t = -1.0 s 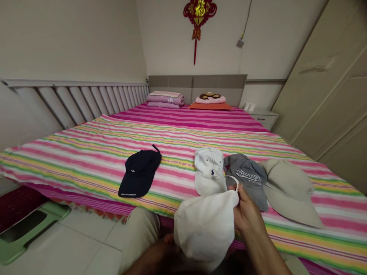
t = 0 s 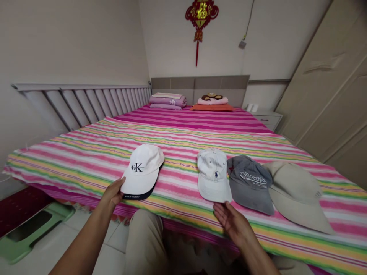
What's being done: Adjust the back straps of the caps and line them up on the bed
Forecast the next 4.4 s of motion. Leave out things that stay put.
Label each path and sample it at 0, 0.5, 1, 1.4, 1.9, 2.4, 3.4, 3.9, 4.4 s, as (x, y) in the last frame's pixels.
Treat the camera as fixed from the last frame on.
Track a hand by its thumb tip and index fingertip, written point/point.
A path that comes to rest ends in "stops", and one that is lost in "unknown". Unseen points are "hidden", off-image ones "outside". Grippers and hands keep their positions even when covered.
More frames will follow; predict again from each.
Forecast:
white polo logo cap: (213, 173) (202, 179) (202, 230) (209, 252) (207, 253) (208, 244) (140, 141) (141, 168) (141, 167)
left hand: (126, 179)/(125, 175) (165, 188)/(172, 190) (184, 194)/(185, 189) (201, 209)/(203, 207) (200, 213)/(196, 210) (186, 209)/(192, 203) (135, 133)/(136, 136) (134, 149)/(136, 151) (126, 150)/(127, 147)
right hand: (222, 200)/(223, 202) (216, 201)/(216, 198) unknown

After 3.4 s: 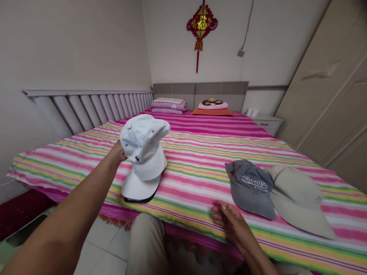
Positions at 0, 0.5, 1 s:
white polo logo cap: (144, 145) (144, 171) (145, 171)
left hand: (140, 137)/(141, 140) (138, 152)/(139, 155) (131, 153)/(131, 151)
right hand: (221, 204)/(217, 202) (239, 217)/(237, 218) (261, 204)/(265, 204)

